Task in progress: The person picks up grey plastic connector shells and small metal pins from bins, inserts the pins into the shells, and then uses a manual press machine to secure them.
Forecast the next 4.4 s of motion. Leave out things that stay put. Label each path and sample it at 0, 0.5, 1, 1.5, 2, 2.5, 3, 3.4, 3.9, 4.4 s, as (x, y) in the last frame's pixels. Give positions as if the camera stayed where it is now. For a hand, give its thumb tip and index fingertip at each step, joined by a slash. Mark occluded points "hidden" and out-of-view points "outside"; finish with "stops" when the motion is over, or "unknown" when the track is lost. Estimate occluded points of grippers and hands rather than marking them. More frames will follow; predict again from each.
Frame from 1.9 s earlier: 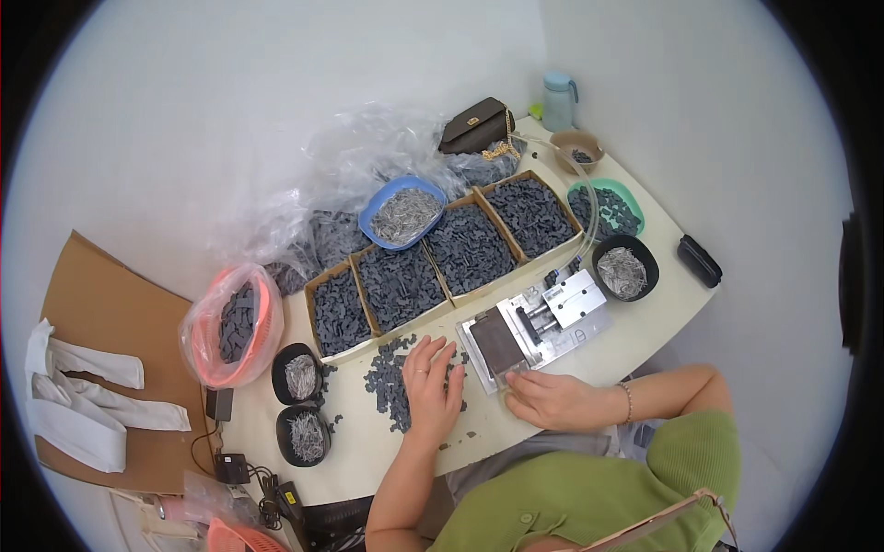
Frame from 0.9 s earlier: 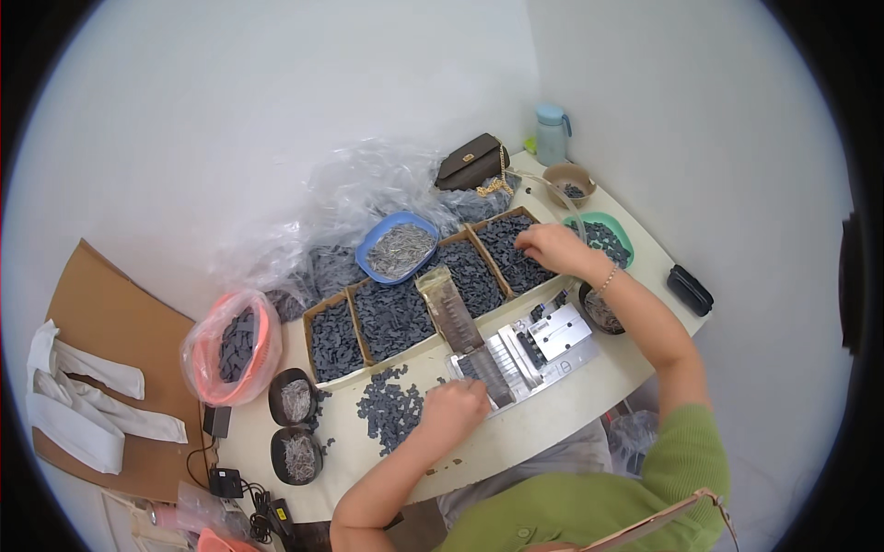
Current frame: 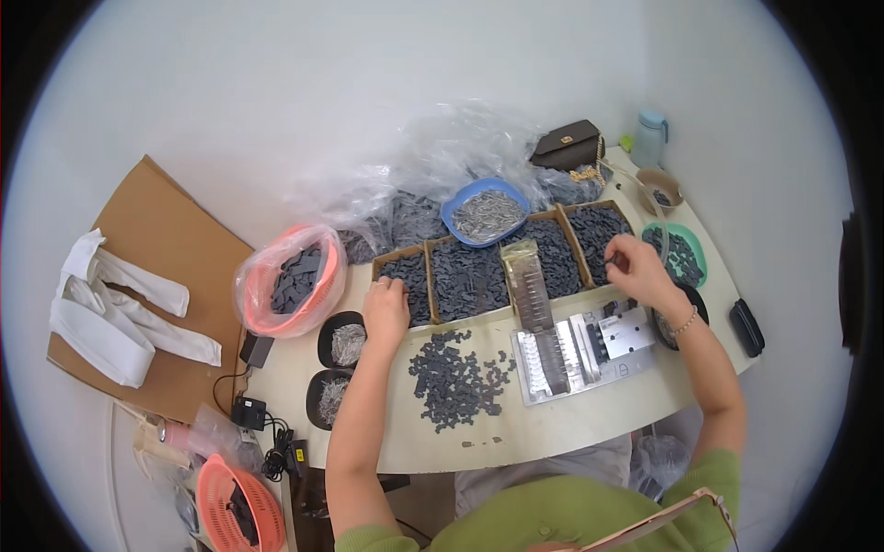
left hand: (405, 295)/(403, 291) (531, 412)/(542, 390) (480, 333)/(487, 326) (481, 299)/(493, 290) (529, 383)/(532, 377) (520, 394)/(524, 375) (502, 358)/(504, 351) (529, 387)/(539, 371) (471, 377)/(479, 367) (467, 346)/(466, 339)
right hand: (614, 267)/(611, 260) (556, 373)/(548, 366) (550, 404)/(542, 392) (564, 282)/(560, 282) (560, 279)/(555, 279) (562, 307)/(558, 301) (549, 392)/(544, 379) (564, 350)/(553, 345) (498, 355)/(488, 349) (547, 354)/(542, 346)

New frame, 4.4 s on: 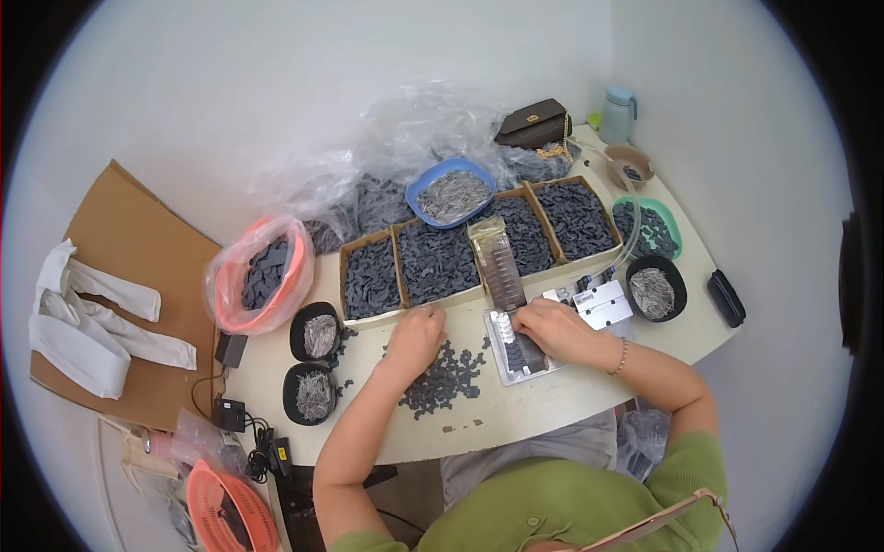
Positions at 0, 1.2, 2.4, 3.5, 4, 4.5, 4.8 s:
left hand: (438, 330)/(437, 323) (444, 334)/(449, 327) (511, 360)/(510, 337) (500, 371)/(498, 345) (309, 395)/(305, 388) (304, 397)/(302, 394) (291, 397)/(292, 391)
right hand: (521, 332)/(515, 325) (494, 352)/(488, 347) (515, 329)/(507, 323) (641, 214)/(638, 207) (514, 330)/(509, 320) (647, 286)/(647, 279) (654, 292)/(652, 287)

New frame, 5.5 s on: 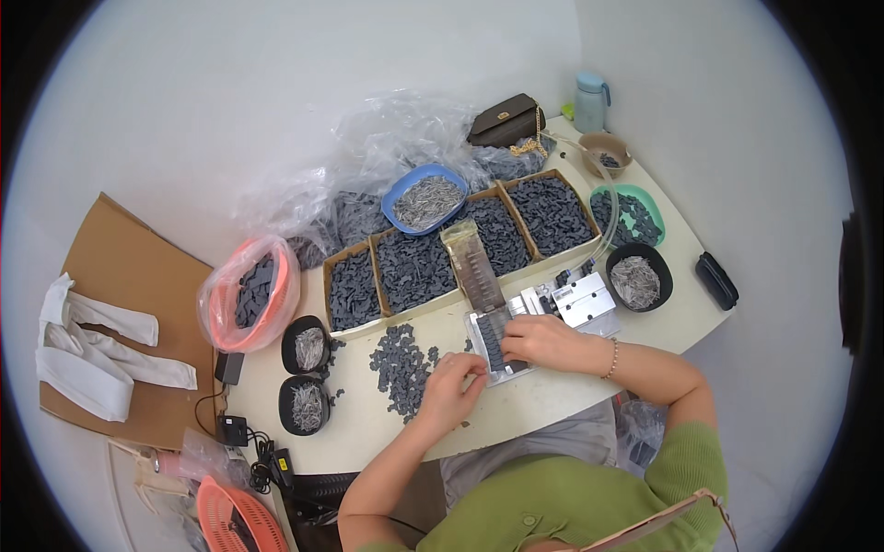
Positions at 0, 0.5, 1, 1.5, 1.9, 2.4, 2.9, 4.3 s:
left hand: (482, 376)/(480, 364) (507, 364)/(508, 353) (389, 338)/(383, 326) (311, 355)/(308, 355) (301, 351)/(299, 349) (483, 358)/(488, 346) (504, 368)/(512, 351) (485, 364)/(501, 327)
right hand: (510, 362)/(513, 350) (531, 379)/(519, 353) (537, 383)/(523, 357) (495, 279)/(494, 265) (433, 222)/(432, 215) (440, 206)/(438, 202) (500, 310)/(499, 304) (521, 331)/(516, 325)

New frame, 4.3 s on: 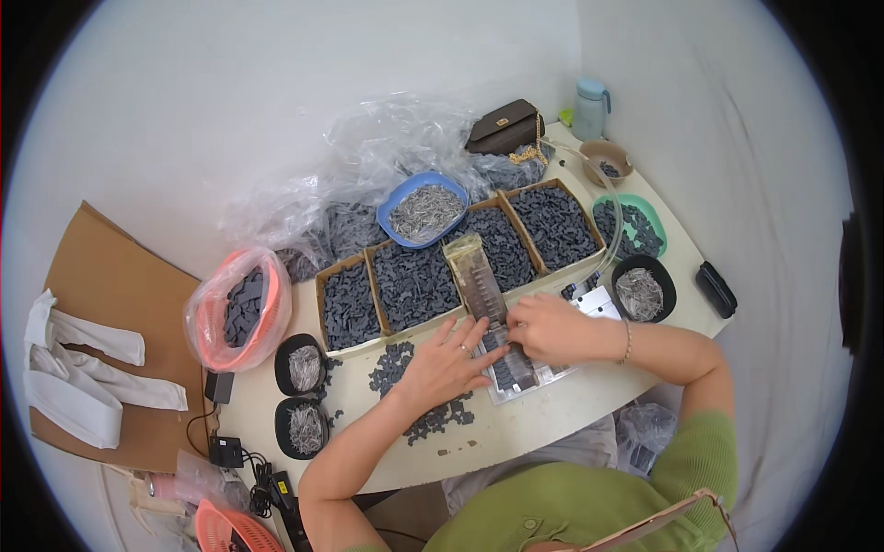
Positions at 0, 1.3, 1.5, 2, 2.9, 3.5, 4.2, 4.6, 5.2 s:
hinged brown metal press lid: (475, 279) (475, 279) (475, 279) (475, 279) (475, 279) (507, 350) (506, 353) (476, 282) (476, 281)
assembled grey connector strip: (501, 370) (501, 370) (501, 370) (501, 370) (501, 370) hidden hidden (500, 356) (251, 282)
left hand: (489, 380)/(504, 342) (521, 396)/(501, 351) (521, 394)/(500, 350) (504, 398)/(483, 353) (514, 387)/(502, 344) (477, 408)/(456, 365) (482, 406)/(475, 368) (502, 390)/(499, 383) (257, 285)/(250, 278)
right hand: (525, 346)/(519, 340) (446, 210)/(443, 209) (442, 211)/(444, 210) (503, 346)/(507, 336) (530, 361)/(518, 344) (527, 388)/(520, 371) (532, 392)/(518, 384) (493, 270)/(481, 237) (572, 231)/(566, 226)

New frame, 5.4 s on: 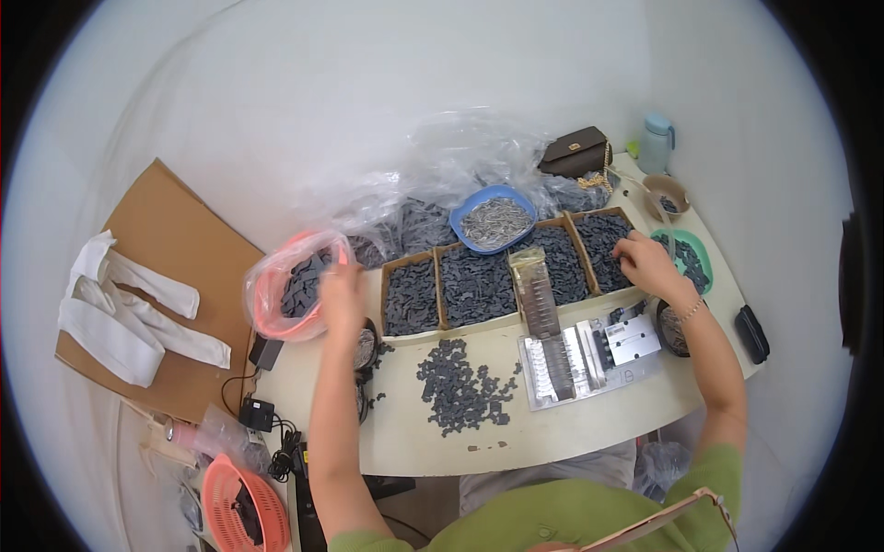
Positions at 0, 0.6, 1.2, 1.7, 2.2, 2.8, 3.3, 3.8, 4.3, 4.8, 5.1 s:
left hand: (362, 278)/(357, 266) (470, 325)/(473, 319) (541, 402)/(543, 392) (466, 295)/(464, 288) (534, 395)/(545, 382) (486, 371)/(489, 360) (512, 373)/(519, 362) (542, 389)/(540, 375) (449, 378)/(434, 351) (482, 376)/(485, 364) (491, 370)/(494, 361)
right hand: (626, 261)/(622, 257) (587, 346)/(584, 330) (554, 389)/(552, 377) (561, 374)/(557, 363) (563, 273)/(562, 273) (564, 318)/(563, 314) (548, 401)/(547, 381) (542, 363)/(535, 352) (494, 374)/(488, 370) (547, 361)/(546, 354) (558, 382)/(549, 373)

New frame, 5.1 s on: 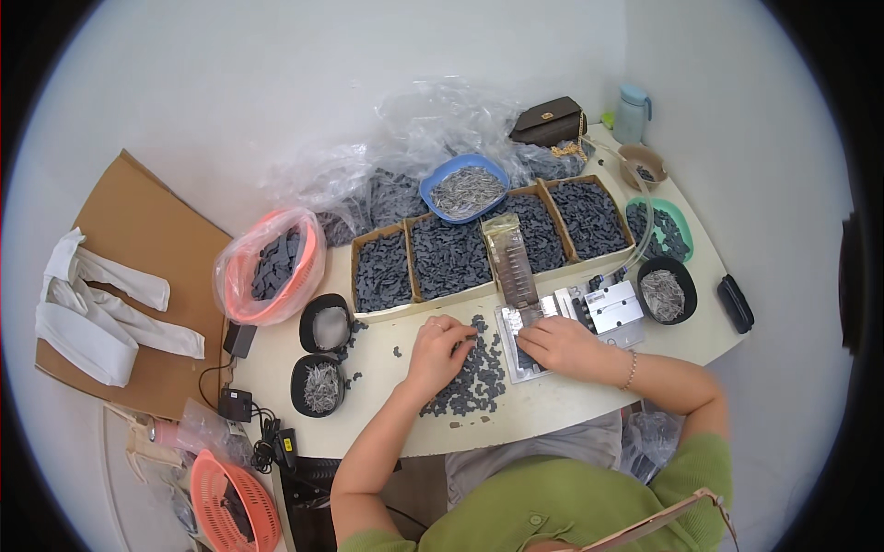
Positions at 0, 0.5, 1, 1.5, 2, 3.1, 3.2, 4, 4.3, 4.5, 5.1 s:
left hand: (467, 343)/(469, 334) (465, 345)/(470, 337) (507, 330)/(505, 325) (519, 351)/(512, 330) (474, 320)/(471, 317) (415, 358)/(421, 340) (396, 358)/(400, 340) (303, 382)/(300, 383) (377, 371)/(374, 370) (488, 371)/(485, 370) (538, 380)/(528, 340)
right hand: (537, 353)/(528, 344) (489, 325)/(485, 320) (536, 346)/(522, 332) (634, 254)/(627, 239) (655, 239)/(656, 231) (527, 316)/(515, 311) (526, 317)/(514, 312) (530, 334)/(529, 325) (544, 317)/(540, 308) (655, 281)/(655, 273) (620, 307)/(622, 302)

